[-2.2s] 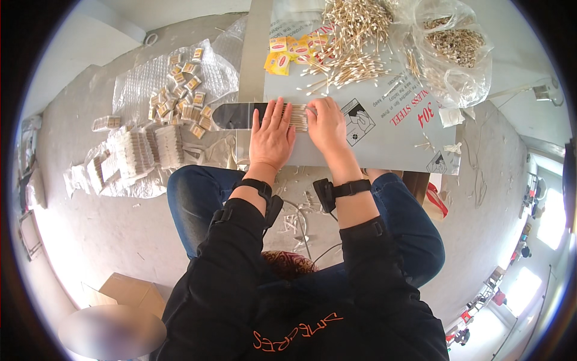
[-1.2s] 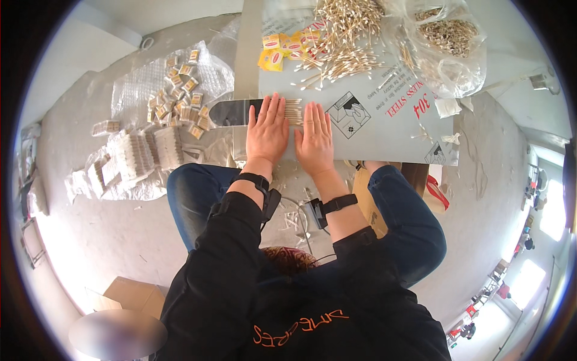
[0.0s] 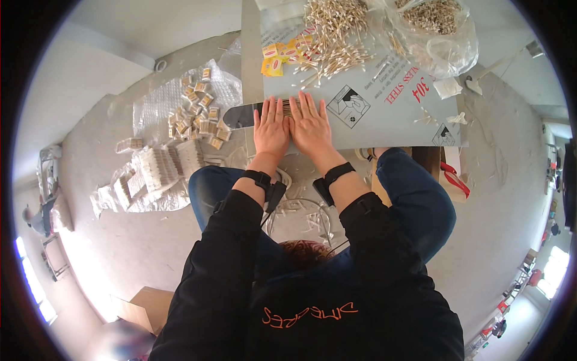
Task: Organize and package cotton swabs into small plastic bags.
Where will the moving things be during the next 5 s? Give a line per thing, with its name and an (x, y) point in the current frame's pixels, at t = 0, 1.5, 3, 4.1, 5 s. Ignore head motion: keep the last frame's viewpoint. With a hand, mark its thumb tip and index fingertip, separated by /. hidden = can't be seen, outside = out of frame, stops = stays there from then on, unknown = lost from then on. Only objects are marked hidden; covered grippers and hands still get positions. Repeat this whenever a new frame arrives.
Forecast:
left hand: (286, 119)/(279, 99) (286, 117)/(279, 99) (260, 115)/(258, 114) (280, 177)/(278, 177) (250, 118)/(246, 119)
right hand: (292, 119)/(293, 97) (290, 124)/(290, 99) (281, 119)/(282, 98) stops

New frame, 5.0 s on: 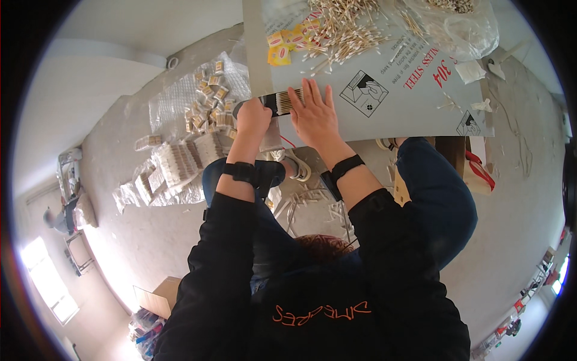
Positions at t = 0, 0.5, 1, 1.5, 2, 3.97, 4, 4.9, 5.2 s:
row of cotton swabs: (289, 102) (279, 103) (273, 103) (264, 106) stops
yellow label card: hidden hidden hidden hidden hidden hidden hidden (283, 51) (299, 46)
left hand: (263, 110)/(259, 111) (264, 110)/(261, 111) (260, 107)/(260, 107) (232, 102)/(242, 87) unknown
right hand: (293, 109)/(292, 87) (283, 111)/(279, 89) (270, 116)/(268, 93) (266, 120)/(267, 94) (268, 128)/(269, 100) (287, 71)/(290, 57) (289, 66)/(291, 52) (300, 49)/(306, 47) (316, 45)/(324, 48)

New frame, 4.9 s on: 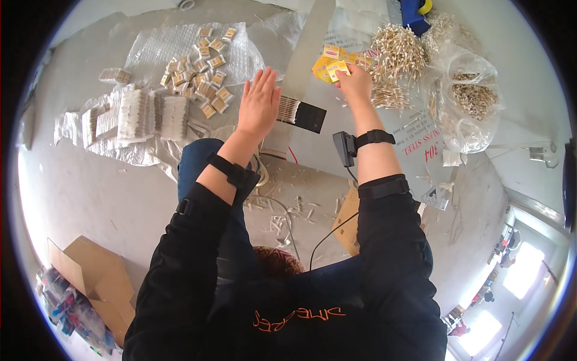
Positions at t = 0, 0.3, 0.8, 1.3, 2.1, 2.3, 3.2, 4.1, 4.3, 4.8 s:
yellow label card: (337, 70) (351, 75) (354, 90) (339, 75) (348, 74) (314, 94) (281, 109) stops
few loose cotton swabs: hidden hidden hidden hidden hidden hidden hidden (343, 101) (351, 116) (348, 133)
left hand: (279, 89)/(274, 73) (256, 72)/(262, 67) (242, 69)/(256, 66) (246, 69)/(260, 67) (247, 69)/(263, 67) (246, 67)/(262, 67) (247, 67)/(265, 67) (283, 90)/(283, 82) (314, 131)/(319, 112) (321, 136)/(329, 117)
right hand: (336, 72)/(340, 72) (350, 76)/(354, 82) (358, 89)/(358, 95) (342, 79)/(344, 84) (350, 77)/(349, 77) (325, 90)/(325, 89) (294, 104)/(298, 105) (342, 107)/(348, 104) (349, 116)/(352, 114) (346, 132)/(349, 132)

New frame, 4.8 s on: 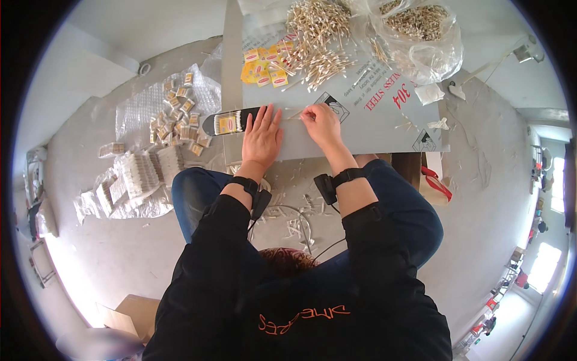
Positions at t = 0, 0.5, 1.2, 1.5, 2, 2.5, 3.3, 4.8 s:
right hand: (302, 117)/(306, 115) (298, 122)/(301, 120) (309, 114)/(311, 105) (305, 115)/(308, 113) (310, 127)/(312, 106) (311, 129)/(313, 118) (302, 89)/(302, 85) (289, 89)/(302, 80)

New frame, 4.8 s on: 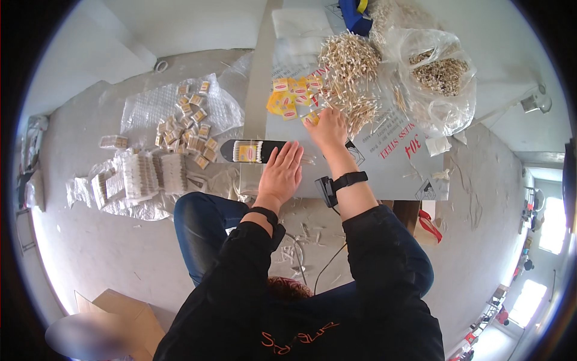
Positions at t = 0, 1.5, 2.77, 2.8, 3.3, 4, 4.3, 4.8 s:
stack of yellow label cards: (311, 118) (288, 102) (317, 83) (316, 83) (319, 83) (305, 88) (293, 82) (282, 85)
right hand: (309, 123)/(323, 117) (284, 105)/(289, 98) (315, 86)/(328, 83) (314, 86)/(326, 83) (313, 88)/(321, 85) (297, 96)/(308, 88) (282, 87)/(291, 86) (281, 90)/(292, 85)

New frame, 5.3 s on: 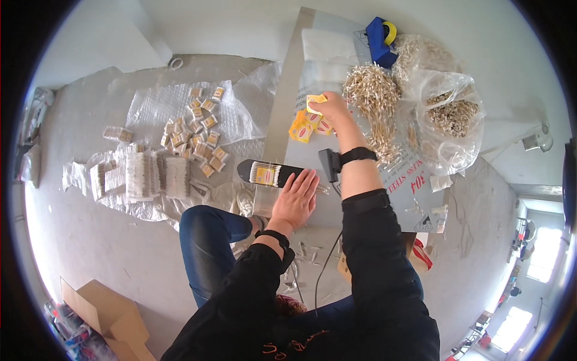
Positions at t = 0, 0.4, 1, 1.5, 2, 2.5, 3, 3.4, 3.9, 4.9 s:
stack of yellow label cards: (316, 102) (313, 111) (302, 116) (311, 113) (312, 152) (306, 159) (308, 156) (314, 155) (312, 157) (316, 161)
left hand: (313, 197)/(316, 178) (311, 197)/(316, 177) (311, 198)/(315, 178) (310, 197)/(315, 177) (311, 196)/(315, 173) (294, 166)/(294, 136) (297, 170)/(300, 136) (305, 161)/(312, 144) (306, 160)/(313, 149) (309, 164)/(314, 157)
right hand: (309, 106)/(316, 98) (309, 118)/(317, 108) (303, 126)/(309, 112) (308, 119)/(312, 112) (310, 156)/(315, 149) (307, 158)/(312, 153) (307, 159)/(312, 152) (310, 161)/(314, 148) (315, 160)/(318, 146) (325, 125)/(334, 126)

